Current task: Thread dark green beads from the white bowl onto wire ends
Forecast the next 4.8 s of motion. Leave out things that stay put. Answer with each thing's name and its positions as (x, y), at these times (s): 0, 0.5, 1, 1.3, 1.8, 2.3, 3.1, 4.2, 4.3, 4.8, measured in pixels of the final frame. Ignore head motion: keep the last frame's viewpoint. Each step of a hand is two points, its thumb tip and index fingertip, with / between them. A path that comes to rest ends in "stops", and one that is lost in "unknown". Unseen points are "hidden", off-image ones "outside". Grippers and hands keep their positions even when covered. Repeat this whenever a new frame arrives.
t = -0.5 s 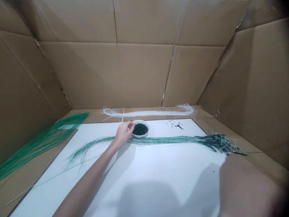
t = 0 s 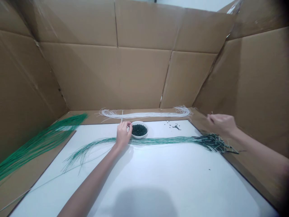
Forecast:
thin green wire with beads: (126, 128) (123, 136) (129, 134) (134, 130) (128, 136) (128, 127) (131, 121) stops
left hand: (131, 125)/(132, 126) (130, 131)/(132, 130) (137, 131)/(137, 130) (138, 131)/(138, 129) (124, 135)/(128, 133) (124, 135)/(124, 137) (130, 123)/(129, 122) (127, 123)/(128, 123) (128, 124)/(128, 122) (132, 123)/(132, 123)
right hand: (209, 117)/(214, 123) (228, 113)/(232, 120) (147, 129)/(144, 122) (141, 128)/(139, 130) (144, 125)/(143, 127) (146, 122)/(145, 125) (151, 119)/(151, 120) stops

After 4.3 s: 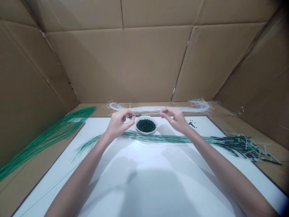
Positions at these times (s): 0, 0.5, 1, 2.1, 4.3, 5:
thin green wire with beads: (136, 116) (136, 118) (135, 118) (139, 121) (134, 125) (133, 125)
left hand: (133, 119)/(133, 117) (137, 119)/(138, 118) (136, 120)/(136, 119) (136, 123)/(136, 124) (139, 123)/(141, 122) (139, 124)/(141, 122)
right hand: (161, 113)/(161, 116) (160, 115)/(159, 117) (160, 115)/(159, 117) (155, 119)/(154, 121) unknown

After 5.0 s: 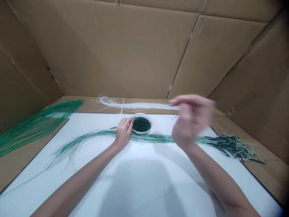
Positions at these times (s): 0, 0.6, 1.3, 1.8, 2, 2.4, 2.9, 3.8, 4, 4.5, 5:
left hand: (133, 122)/(135, 120) (133, 121)/(134, 121) (135, 124)/(137, 123) (133, 123)/(135, 123) (134, 123)/(135, 123) (135, 124)/(136, 124) (135, 125)/(137, 124) (136, 126)/(138, 126) stops
right hand: (160, 105)/(155, 101) (140, 126)/(139, 127) (140, 122)/(138, 123) (138, 127)/(137, 128) (140, 124)/(137, 123) (140, 124)/(139, 122) (139, 124)/(140, 123) (140, 124)/(139, 124) stops

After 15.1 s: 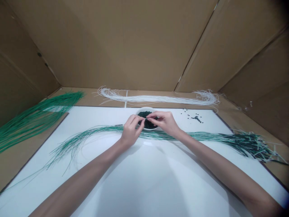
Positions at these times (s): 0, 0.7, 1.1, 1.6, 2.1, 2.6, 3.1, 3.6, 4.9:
left hand: (143, 122)/(145, 121) (144, 122)/(146, 120) (144, 122)/(146, 121) (145, 123)/(147, 118) (142, 122)/(143, 121) (135, 126)/(135, 121) (142, 117)/(142, 118) (140, 121)/(142, 121) (143, 123)/(145, 124)
right hand: (149, 119)/(146, 119) (149, 120)/(148, 118) (149, 120)/(147, 117) (149, 120)/(147, 121) (151, 118)/(149, 120) (149, 118)/(146, 120) (147, 126)/(145, 119) (148, 120)/(145, 120) (150, 121)/(149, 120)

